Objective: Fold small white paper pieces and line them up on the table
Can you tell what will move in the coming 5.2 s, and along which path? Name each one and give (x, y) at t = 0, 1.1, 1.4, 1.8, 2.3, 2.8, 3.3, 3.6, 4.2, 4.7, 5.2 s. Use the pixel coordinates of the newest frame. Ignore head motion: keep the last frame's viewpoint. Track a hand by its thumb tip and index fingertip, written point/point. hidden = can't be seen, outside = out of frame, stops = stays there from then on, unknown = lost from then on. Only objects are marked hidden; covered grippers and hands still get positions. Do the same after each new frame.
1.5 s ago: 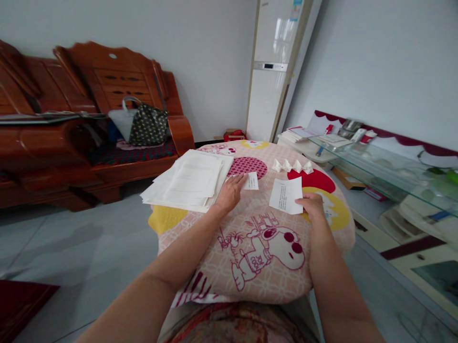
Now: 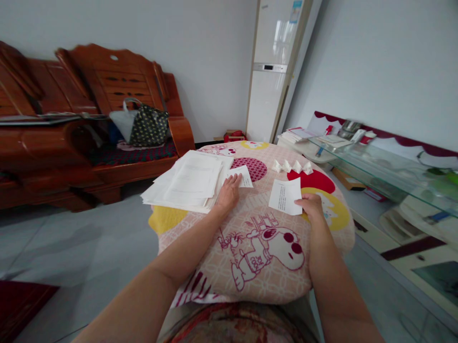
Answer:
small white printed paper piece: (239, 177) (230, 170) stops
small white printed paper piece: (286, 196) (285, 196) (280, 190) (265, 198) (258, 199) stops
left hand: (233, 187)/(240, 175) (229, 182)/(233, 176) (243, 192)/(251, 175) (250, 201)/(262, 196) (247, 207)/(244, 207) (243, 197)/(239, 201) (240, 196)/(238, 202) (240, 196)/(238, 202) (240, 196)/(238, 202) (240, 196)/(238, 202) (240, 195)/(238, 197)
right hand: (295, 202)/(295, 200) (294, 202)/(295, 200) (288, 197)/(288, 193) (273, 200)/(272, 198) (269, 209)/(269, 211) (266, 201)/(271, 205) stops

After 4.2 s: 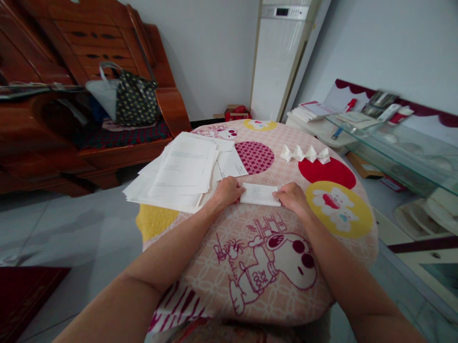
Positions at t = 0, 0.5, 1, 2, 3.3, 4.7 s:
left hand: (242, 190)/(239, 198) (242, 190)/(239, 198) (241, 189)/(240, 190) (255, 202)/(261, 193) (255, 204)/(261, 193) (236, 192)/(253, 188)
right hand: (274, 194)/(278, 202) (274, 193)/(278, 201) (274, 193)/(278, 200) (274, 193)/(279, 199) (271, 208)/(271, 209) (263, 206)/(263, 206)

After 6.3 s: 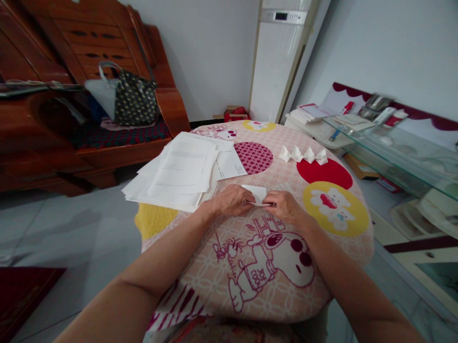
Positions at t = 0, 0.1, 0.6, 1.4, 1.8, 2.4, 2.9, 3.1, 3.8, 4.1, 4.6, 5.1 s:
left hand: (250, 206)/(249, 207) (250, 203)/(251, 206) (246, 193)/(247, 181) (243, 192)/(243, 179) (243, 191)/(242, 178) (242, 192)/(244, 177) (250, 197)/(256, 191) (251, 199)/(257, 192) (248, 199)/(256, 191) (243, 199)/(256, 191) (241, 191)/(254, 185) (251, 200)/(258, 192)
right hand: (264, 208)/(264, 209) (264, 207)/(264, 208) (262, 197)/(265, 181) (264, 196)/(262, 195) (264, 196)/(261, 194) (264, 196)/(261, 194) (264, 196)/(263, 195) (261, 198)/(263, 194) (267, 203)/(262, 193) (269, 203)/(262, 193) (272, 197)/(267, 192) (265, 198)/(259, 194)

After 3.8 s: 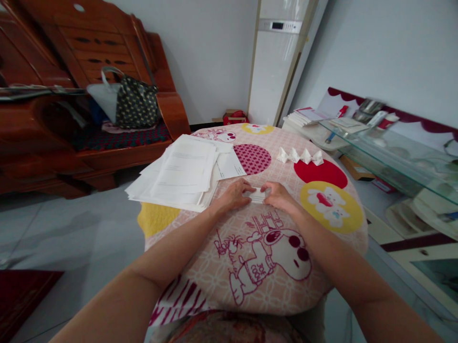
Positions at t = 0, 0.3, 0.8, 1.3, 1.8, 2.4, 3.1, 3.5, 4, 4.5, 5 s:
left hand: (247, 199)/(255, 191) (242, 199)/(255, 191) (240, 190)/(253, 185) (251, 199)/(257, 191) (257, 193)/(257, 199) (244, 202)/(254, 208) (250, 202)/(254, 206) (255, 194)/(253, 196) (252, 195)/(251, 196) stops
right hand: (266, 202)/(261, 193) (268, 202)/(261, 193) (271, 197)/(265, 192) (264, 197)/(258, 193) (266, 190)/(265, 184) (271, 200)/(270, 186) (265, 209)/(262, 209) (265, 210)/(263, 209) (266, 210)/(263, 209) (266, 208)/(262, 205) (266, 208)/(256, 198)

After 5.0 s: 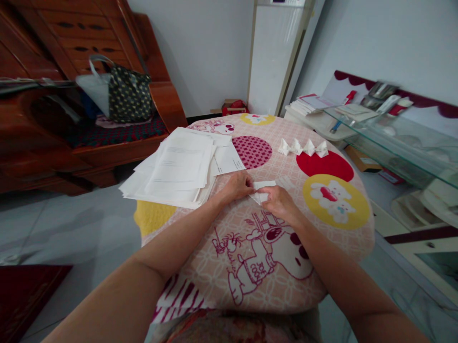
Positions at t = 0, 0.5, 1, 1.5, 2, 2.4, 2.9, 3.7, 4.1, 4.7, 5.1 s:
left hand: (251, 190)/(251, 192) (249, 193)/(255, 184) (242, 189)/(255, 188) (254, 198)/(256, 195) (259, 205)/(257, 194) (251, 206)/(256, 199) (250, 210)/(261, 205) (249, 211)/(260, 208) (249, 210)/(259, 208) (251, 211)/(263, 206) (249, 212)/(263, 206)
right hand: (266, 203)/(256, 193) (265, 204)/(258, 192) (265, 204)/(257, 194) (263, 204)/(255, 195) (276, 189)/(274, 181) (274, 195)/(270, 183) (280, 199)/(269, 199) (261, 189)/(262, 193) stops

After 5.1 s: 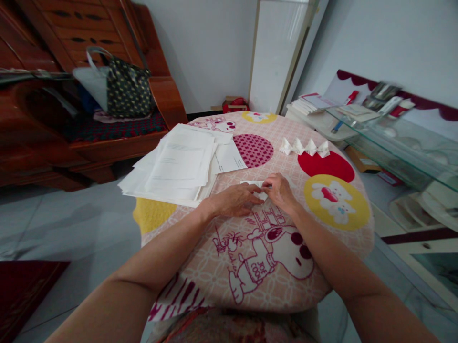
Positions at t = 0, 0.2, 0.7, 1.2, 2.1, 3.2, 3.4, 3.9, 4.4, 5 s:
left hand: (250, 212)/(264, 205) (251, 213)/(264, 206) (252, 212)/(263, 205) (252, 212)/(263, 206) (256, 208)/(262, 205) (254, 208)/(263, 204) (254, 208)/(261, 207) (251, 193)/(252, 193) (253, 196)/(253, 199) (251, 198)/(252, 193)
right hand: (262, 187)/(261, 191) (262, 187)/(261, 191) (267, 183)/(264, 183) (265, 197)/(259, 183) (265, 185)/(262, 180) (268, 185)/(263, 189) (267, 188)/(264, 194) (267, 190)/(265, 197) (268, 191)/(265, 198) (266, 190)/(261, 195)

